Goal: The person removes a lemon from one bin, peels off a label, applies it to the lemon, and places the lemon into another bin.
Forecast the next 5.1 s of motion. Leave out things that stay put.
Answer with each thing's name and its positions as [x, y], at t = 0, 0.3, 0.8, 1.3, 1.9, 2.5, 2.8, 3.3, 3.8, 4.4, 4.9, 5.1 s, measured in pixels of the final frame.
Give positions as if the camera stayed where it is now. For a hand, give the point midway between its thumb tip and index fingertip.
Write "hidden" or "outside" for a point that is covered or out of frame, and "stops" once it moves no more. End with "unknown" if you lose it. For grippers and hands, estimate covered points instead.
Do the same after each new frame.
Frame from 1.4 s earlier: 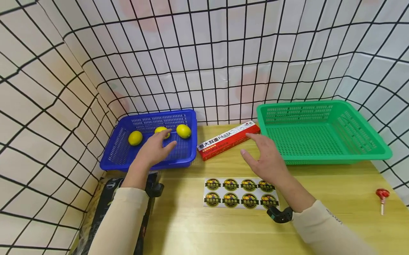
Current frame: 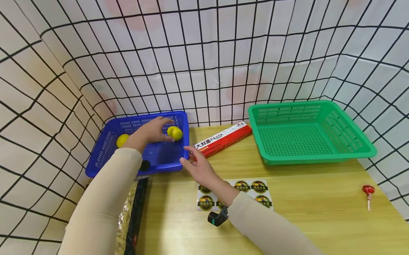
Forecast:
yellow lemon: [175, 133] [175, 133] [176, 133] [176, 133] [177, 133] [174, 130] [171, 126] [172, 119] [173, 120] [175, 126] [180, 137] [186, 143]
left hand: [178, 131] [180, 130] [181, 130] [183, 134] [181, 134] [178, 131] [176, 126] [177, 120] [177, 121] [180, 127] [186, 137] [193, 142]
right hand: [185, 153] [185, 153] [185, 154] [185, 154] [185, 154] [185, 154] [184, 154] [185, 153] [184, 153] [189, 154] [204, 161] [212, 166]

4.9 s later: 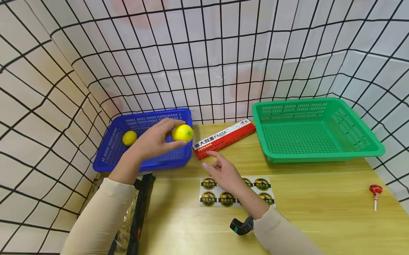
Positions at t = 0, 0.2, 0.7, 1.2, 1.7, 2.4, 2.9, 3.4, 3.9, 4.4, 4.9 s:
yellow lemon: [183, 134] [189, 140] [213, 154] [225, 163] [230, 166] [230, 166] [228, 166] [218, 164] stops
white sheet of round labels: [237, 192] [237, 192] [237, 192] [235, 192] [233, 194] [229, 198] [228, 197] [227, 197] [225, 199] stops
left hand: [189, 134] [195, 139] [218, 152] [230, 156] [232, 159] [233, 158] [227, 155] [223, 165] [233, 189] [235, 194] [234, 195]
right hand: [207, 158] [215, 163] [233, 174] [245, 182] [246, 187] [241, 192] [241, 191] [241, 192] [240, 195] [242, 193] [252, 188]

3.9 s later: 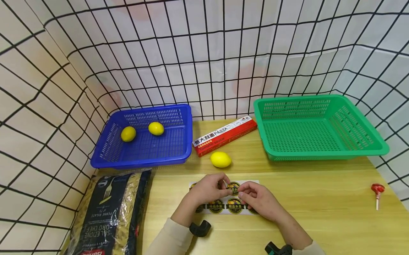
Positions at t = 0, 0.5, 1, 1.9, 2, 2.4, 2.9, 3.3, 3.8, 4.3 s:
round black and gold label: [263, 189] [263, 189] [263, 189] [263, 189] [263, 189] [263, 189] [263, 189] [245, 181] [246, 181] [241, 183]
right hand: [240, 193] [243, 191] [253, 186] [252, 185] [252, 185] [253, 186] [252, 186] [253, 184] [255, 182] [251, 184]

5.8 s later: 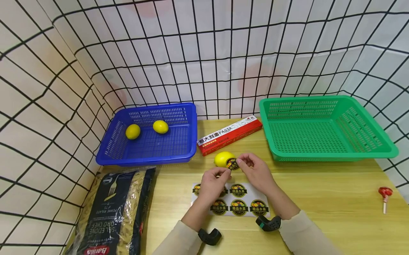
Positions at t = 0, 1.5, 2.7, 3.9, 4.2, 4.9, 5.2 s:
round black and gold label: [233, 164] [223, 155] [223, 157] [224, 158] [226, 158] stops
left hand: [234, 172] [223, 161] [222, 163] [222, 158] [223, 155] [229, 156] [228, 155]
right hand: [240, 160] [231, 152] [230, 154] [232, 155] [234, 154] [237, 158] [238, 160]

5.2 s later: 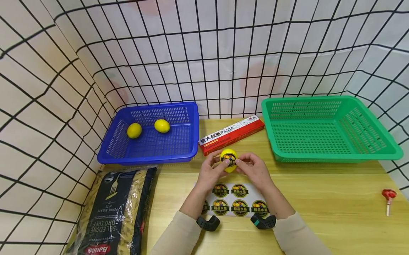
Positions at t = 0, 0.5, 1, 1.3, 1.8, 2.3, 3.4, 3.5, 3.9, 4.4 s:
yellow lemon: [229, 160] [228, 160] [228, 160] [228, 160] [228, 162] [229, 162] [230, 161] [229, 160] [239, 168] [240, 167]
round black and gold label: [229, 160] [229, 160] [229, 160] [230, 160] [229, 160] [230, 161] [231, 160] [231, 160] [241, 168] [241, 170]
left hand: [229, 155] [226, 159] [227, 160] [226, 160] [226, 161] [227, 162] [225, 159] [226, 158] [236, 163] [237, 163]

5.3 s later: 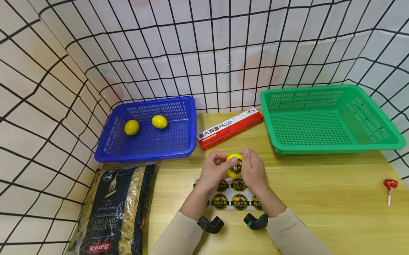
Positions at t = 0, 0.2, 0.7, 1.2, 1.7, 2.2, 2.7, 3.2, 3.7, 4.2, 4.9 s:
yellow lemon: [235, 166] [235, 165] [237, 166] [239, 171] [240, 170] [240, 170] [239, 168] [237, 162] [235, 162] [235, 161] [247, 153]
round black and gold label: [236, 167] [236, 167] [238, 167] [240, 171] [242, 169] [240, 169] [240, 167] [238, 162] [236, 160] [236, 160] [250, 153]
left hand: [235, 158] [234, 158] [234, 156] [241, 167] [242, 171] [241, 171] [238, 163] [236, 159] [235, 155] [235, 155] [248, 148]
right hand: [245, 152] [246, 152] [241, 154] [240, 162] [243, 160] [243, 159] [247, 153] [261, 149] [293, 146] [328, 141] [336, 143]

